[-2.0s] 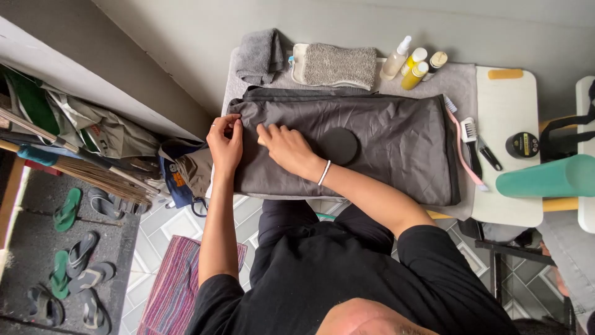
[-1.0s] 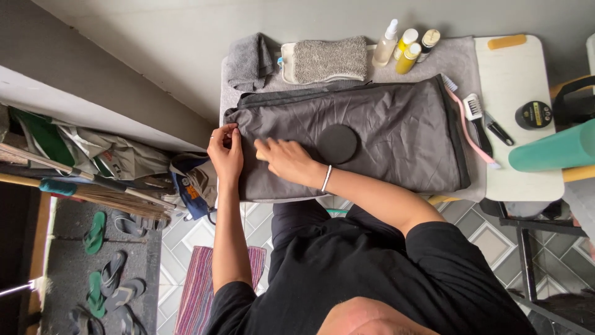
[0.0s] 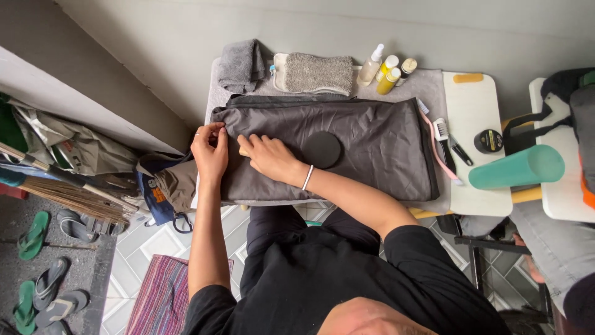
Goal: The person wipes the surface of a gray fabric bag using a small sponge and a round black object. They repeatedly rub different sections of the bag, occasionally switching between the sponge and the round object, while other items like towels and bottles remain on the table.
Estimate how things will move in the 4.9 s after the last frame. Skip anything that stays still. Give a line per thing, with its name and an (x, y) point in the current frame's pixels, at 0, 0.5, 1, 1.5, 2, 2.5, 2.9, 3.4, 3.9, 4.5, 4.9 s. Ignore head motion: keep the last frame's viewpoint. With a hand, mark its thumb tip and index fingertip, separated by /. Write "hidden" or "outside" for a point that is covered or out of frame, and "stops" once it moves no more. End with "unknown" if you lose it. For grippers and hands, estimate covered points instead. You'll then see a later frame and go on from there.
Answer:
small tan wooden brush: (255, 152) (253, 155) (251, 164) (250, 158) (250, 145) (250, 151) (246, 152) (244, 178) (252, 165) (253, 150) (257, 156)
right hand: (255, 159)/(240, 137) (253, 164)/(238, 142) (253, 170)/(233, 148) (250, 165)/(235, 144) (249, 148)/(236, 130) (249, 159)/(235, 137) (247, 161)/(233, 142) (247, 184)/(226, 166) (251, 175)/(244, 158) (252, 158)/(237, 135) (257, 166)/(241, 143)

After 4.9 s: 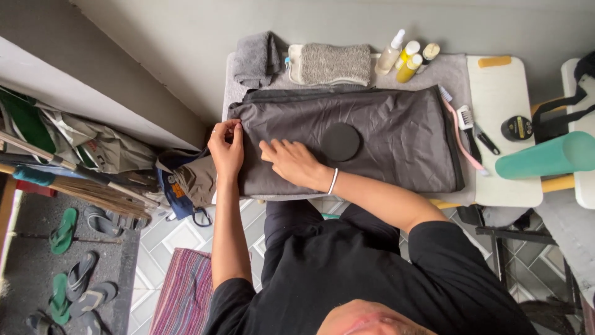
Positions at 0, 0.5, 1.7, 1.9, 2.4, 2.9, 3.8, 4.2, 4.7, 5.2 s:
small tan wooden brush: (276, 154) (281, 151) (271, 161) (275, 152) (275, 148) (269, 157) (266, 169) (272, 169) (270, 156) (268, 143)
right hand: (276, 164)/(260, 142) (281, 158)/(264, 136) (269, 164)/(256, 149) (274, 156)/(261, 138) (274, 152)/(264, 135) (266, 156)/(256, 146) (269, 176)/(249, 159) (273, 178)/(259, 162) (269, 165)/(255, 145) (264, 141)/(258, 133)

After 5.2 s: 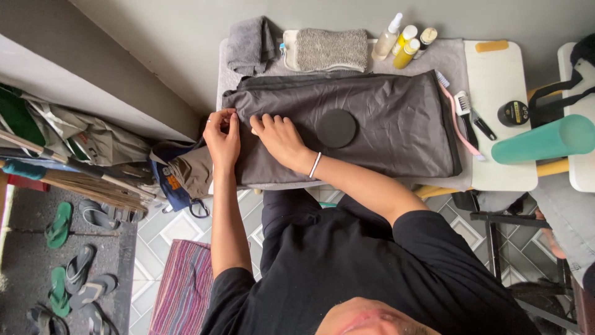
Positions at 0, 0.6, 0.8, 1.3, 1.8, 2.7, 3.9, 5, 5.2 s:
small tan wooden brush: (267, 129) (266, 154) (273, 130) (270, 153) (269, 157) (268, 153) (295, 153) (303, 158) (302, 158)
left hand: (232, 114)/(234, 111) (235, 115)/(236, 112) (234, 117)/(235, 113) (233, 114)/(235, 110) (232, 114)/(234, 111) (233, 114)/(235, 111) (310, 120)/(306, 104) (327, 135)/(337, 109) (331, 139)/(348, 122)
right hand: (263, 127)/(256, 119) (267, 162)/(250, 142) (268, 129)/(264, 119) (268, 154)/(256, 142) (271, 162)/(255, 147) (269, 162)/(251, 142) (282, 149)/(290, 147) (302, 165)/(297, 144) (298, 162)/(293, 139)

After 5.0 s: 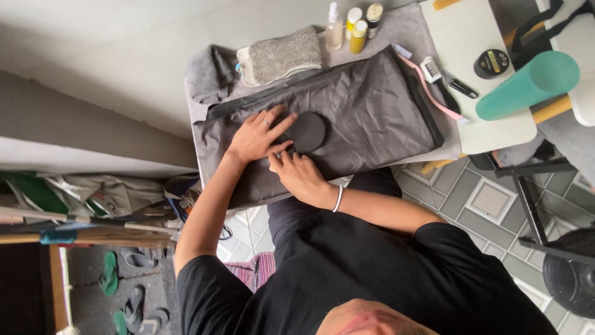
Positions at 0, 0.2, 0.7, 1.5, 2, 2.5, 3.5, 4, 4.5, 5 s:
round black sponge pad: (306, 132) (308, 132) (257, 113) (254, 148) stops
small tan wooden brush: (284, 167) (282, 166) (285, 164) (286, 127) (289, 155) (293, 155) (320, 125) (316, 125) (300, 144) (287, 161)
left hand: (294, 141)/(294, 114) (298, 144)/(310, 123) (248, 118)/(254, 107) (257, 144)/(240, 132) (275, 158)/(259, 132) (276, 161)/(258, 132) (270, 160)/(256, 132) stops
right hand: (285, 173)/(272, 155) (280, 172)/(267, 151) (287, 173)/(275, 158) (286, 135)/(277, 118) (291, 162)/(272, 142) (293, 163)/(279, 149) (320, 134)/(312, 117) (313, 128)/(307, 118) (301, 150)/(285, 135) (287, 169)/(272, 155)

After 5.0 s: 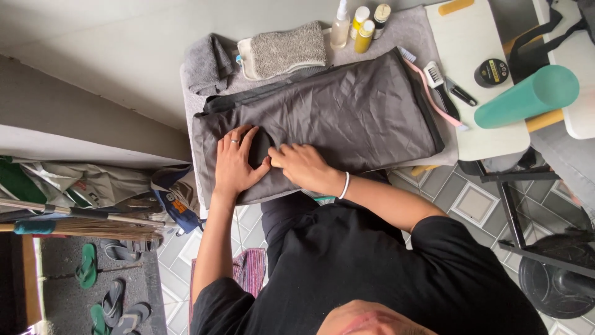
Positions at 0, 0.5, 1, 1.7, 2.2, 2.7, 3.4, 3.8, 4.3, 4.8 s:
round black sponge pad: (253, 148) (245, 149) (241, 150) (244, 153) (244, 152) (242, 152) (242, 151) (242, 153) (237, 150) (237, 150)
small tan wooden brush: (285, 160) (281, 132) (274, 143) (282, 153) (288, 133) (287, 139) (279, 141) (276, 132) (286, 145) (283, 135)
left hand: (269, 159)/(257, 129) (258, 163)/(246, 131) (256, 163)/(244, 132) (255, 166)/(245, 135) (255, 165)/(245, 134) (254, 165)/(243, 134) (254, 164)/(242, 134) (257, 165)/(245, 135) (292, 159)/(291, 127) (296, 145)/(280, 135)
right hand: (285, 168)/(270, 153) (277, 135)/(272, 124) (274, 150)/(263, 134) (282, 160)/(271, 146) (288, 140)/(280, 123) (286, 149)/(278, 131) (277, 148)/(269, 130) (264, 130)/(266, 122) (278, 160)/(266, 123) (316, 145)/(314, 127)

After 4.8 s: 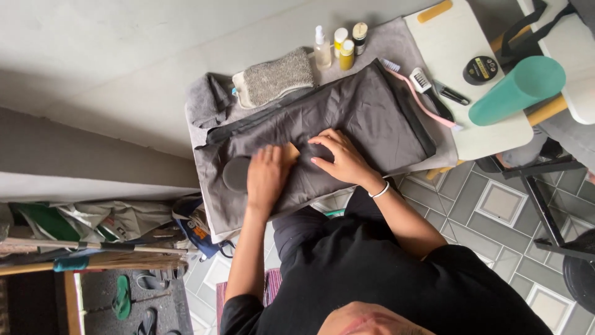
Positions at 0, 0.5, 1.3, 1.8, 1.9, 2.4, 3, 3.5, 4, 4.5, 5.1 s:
small tan wooden brush: (282, 154) (281, 155) (297, 160) (300, 154) (296, 145) (291, 146) (295, 135) (304, 129) (317, 146) (324, 152) (330, 134)
left hand: (295, 163)/(279, 155) (296, 159)/(277, 158) (313, 166)/(293, 160) (315, 160)/(297, 153) (309, 149)/(292, 146) (302, 152)/(288, 147) (309, 141)/(292, 134) (317, 136)/(302, 128) (320, 157)/(300, 122) (331, 173)/(300, 121) (333, 180)/(310, 128)
right hand: (313, 161)/(309, 144) (320, 150)/(317, 140) (317, 150)/(315, 144) (431, 273)/(419, 267) (385, 257)/(374, 250) (311, 133)/(311, 130) (344, 123)/(347, 115) (343, 124)/(346, 118) (328, 151)/(325, 139) (329, 166)/(330, 148) (329, 140)/(320, 114)

